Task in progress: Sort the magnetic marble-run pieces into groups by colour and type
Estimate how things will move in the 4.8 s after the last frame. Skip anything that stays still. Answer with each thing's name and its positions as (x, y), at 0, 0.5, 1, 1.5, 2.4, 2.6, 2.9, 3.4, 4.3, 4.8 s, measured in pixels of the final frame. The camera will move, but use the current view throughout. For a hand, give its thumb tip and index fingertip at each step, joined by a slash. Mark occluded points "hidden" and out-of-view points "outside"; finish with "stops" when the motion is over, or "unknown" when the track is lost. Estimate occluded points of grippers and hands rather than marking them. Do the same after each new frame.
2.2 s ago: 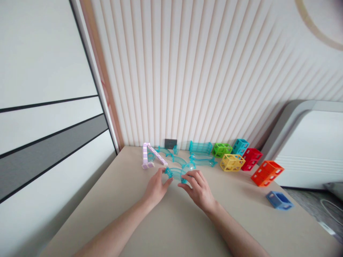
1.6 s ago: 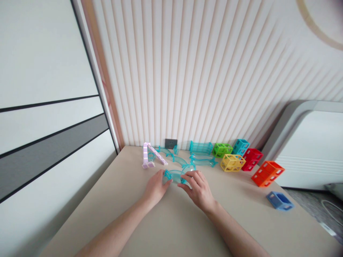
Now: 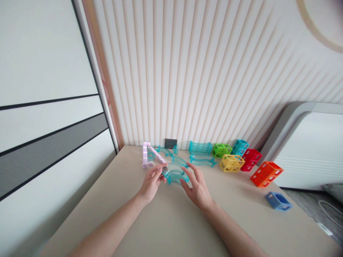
translucent teal curved track: (178, 177) (177, 173) (177, 171) (177, 171) (177, 172) (177, 172) (174, 171) stops
left hand: (163, 168)/(167, 165) (171, 177)/(167, 163) (171, 176)/(170, 167) (172, 177)/(168, 166) (170, 182)/(167, 167) (168, 181)/(165, 167) (166, 178)/(163, 167) (166, 177)/(163, 170) stops
right hand: (182, 179)/(182, 167) (184, 177)/(184, 168) (185, 176)/(185, 168) (185, 177)/(185, 169) (182, 181)/(187, 169) (182, 183)/(187, 172) (181, 181)/(186, 176) stops

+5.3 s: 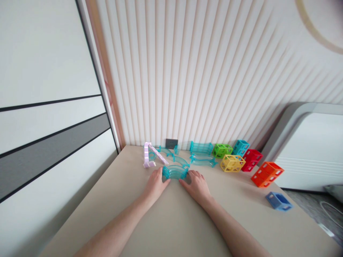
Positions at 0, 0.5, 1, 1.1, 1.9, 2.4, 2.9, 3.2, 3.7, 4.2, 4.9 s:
translucent teal curved track: (175, 174) (175, 174) (176, 174) (176, 174) (176, 174) (194, 173) (209, 174) stops
translucent teal curved track: (175, 170) (175, 170) (176, 170) (176, 170) (176, 170) (194, 169) (209, 170) stops
lilac stair track: (152, 151) (152, 151) (152, 151) (152, 151) (152, 151) (152, 151) (152, 151) (152, 151) (152, 151) (151, 151) (131, 144)
left hand: (167, 178)/(164, 168) (167, 177)/(164, 169) (167, 178)/(163, 173) (167, 178)/(163, 174) (168, 178)/(163, 175) (185, 176)/(180, 172) (201, 176)/(195, 171) (201, 179)/(195, 173) (159, 171)/(164, 165) (147, 167)/(149, 162) (127, 156)/(125, 154)
right hand: (181, 179)/(185, 177) (181, 180)/(185, 177) (181, 179)/(185, 177) (181, 179)/(185, 177) (183, 180)/(186, 177) (200, 178)/(202, 176) (214, 178)/(216, 176) (214, 182)/(218, 174) (184, 193)/(186, 194) (179, 172)/(177, 165) (179, 175)/(177, 173)

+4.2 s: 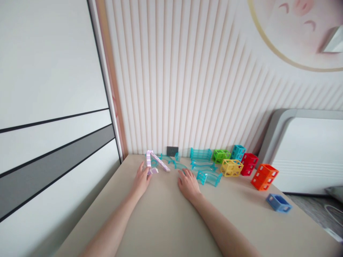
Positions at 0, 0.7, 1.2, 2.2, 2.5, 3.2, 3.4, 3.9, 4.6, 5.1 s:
lilac stair track: (153, 158) (135, 152) (135, 158) (138, 164) stops
translucent teal curved track: (182, 166) (182, 166) (182, 166) (181, 174) (179, 180) (168, 194) (172, 196) (162, 218) (156, 211) (156, 211)
translucent teal curved track: (169, 158) (169, 158) (169, 158) (169, 158) (170, 164) (165, 170) (168, 174) (168, 185) (171, 190) (171, 190)
translucent teal curved track: (158, 156) (158, 156) (158, 156) (158, 156) (158, 156) (161, 160) (162, 161) (163, 169) (170, 172) (170, 172)
left hand: (150, 174)/(151, 169) (131, 163)/(129, 162) (126, 165)/(123, 168) (131, 167)/(128, 164) (148, 171)/(151, 166) (170, 198)/(171, 186) (167, 198)/(171, 189) (167, 198)/(171, 196) (165, 190)/(169, 187) (164, 191)/(170, 185)
right hand: (181, 178)/(178, 172) (181, 181)/(179, 179) (180, 180)/(179, 179) (180, 181)/(178, 179) (178, 182)/(176, 178) (171, 193)/(170, 198) (174, 186)/(172, 192) (172, 188)/(168, 180) (174, 184)/(172, 179) (173, 184)/(172, 185)

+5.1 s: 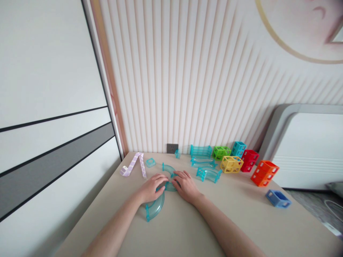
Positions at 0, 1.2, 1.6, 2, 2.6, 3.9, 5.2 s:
translucent teal curved track: (170, 186) (172, 183) (172, 183) (172, 183) (170, 184) (162, 196) (163, 174)
translucent teal curved track: (169, 168) (172, 166) (171, 162) (164, 169) (160, 171) (167, 176) (162, 173)
left hand: (164, 187)/(170, 182) (163, 190)/(172, 185) (165, 183)/(168, 173) (160, 173)/(160, 166) (156, 172)/(157, 168) (165, 184)/(170, 173) (158, 174)/(156, 173)
right hand: (173, 181)/(172, 182) (179, 175)/(175, 172) (180, 174)/(175, 168) (176, 180)/(169, 175) (170, 188)/(169, 180) (169, 199)/(159, 190) (168, 189)/(168, 175)

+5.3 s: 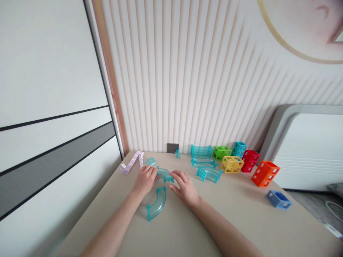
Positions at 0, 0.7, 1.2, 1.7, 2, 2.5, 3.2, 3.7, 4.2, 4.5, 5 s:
translucent teal curved track: (158, 205) (158, 205) (158, 205) (158, 205) (158, 205) (156, 205) (172, 188) (175, 194) (168, 175) (168, 174) (167, 170)
left hand: (159, 174)/(158, 173) (159, 172)/(158, 164) (158, 174)/(155, 168) (157, 176)/(156, 168) (156, 176)/(155, 167) (157, 176)/(156, 168) (161, 174)/(160, 164) (168, 183)/(176, 178) (159, 172)/(159, 168) (162, 173)/(161, 169) (163, 173)/(160, 164)
right hand: (170, 185)/(168, 174) (175, 175)/(170, 172) (174, 175)/(168, 170) (175, 178)/(170, 170) (167, 190)/(160, 185) (165, 191)/(161, 188) (178, 174)/(175, 172) (176, 177)/(172, 174) (176, 179)/(174, 171) (172, 181)/(174, 170) (175, 174)/(175, 167)

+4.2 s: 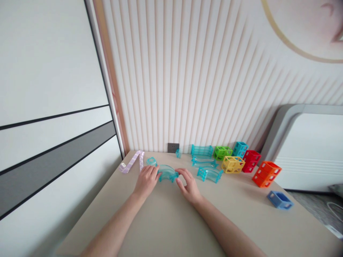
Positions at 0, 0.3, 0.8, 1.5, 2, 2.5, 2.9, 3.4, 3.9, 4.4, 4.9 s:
left hand: (160, 171)/(160, 168) (163, 173)/(162, 169) (164, 173)/(161, 164) (161, 173)/(158, 164) (161, 173)/(159, 164) (161, 174)/(157, 164) (161, 178)/(155, 173) stops
right hand: (177, 179)/(175, 171) (173, 181)/(174, 170) (176, 174)/(175, 167) (173, 175)/(173, 167) (173, 176)/(174, 166) (173, 177)/(176, 165) (173, 179)/(177, 175) (173, 179)/(177, 178) (173, 178)/(177, 171) (173, 176)/(177, 172) (173, 177)/(177, 175)

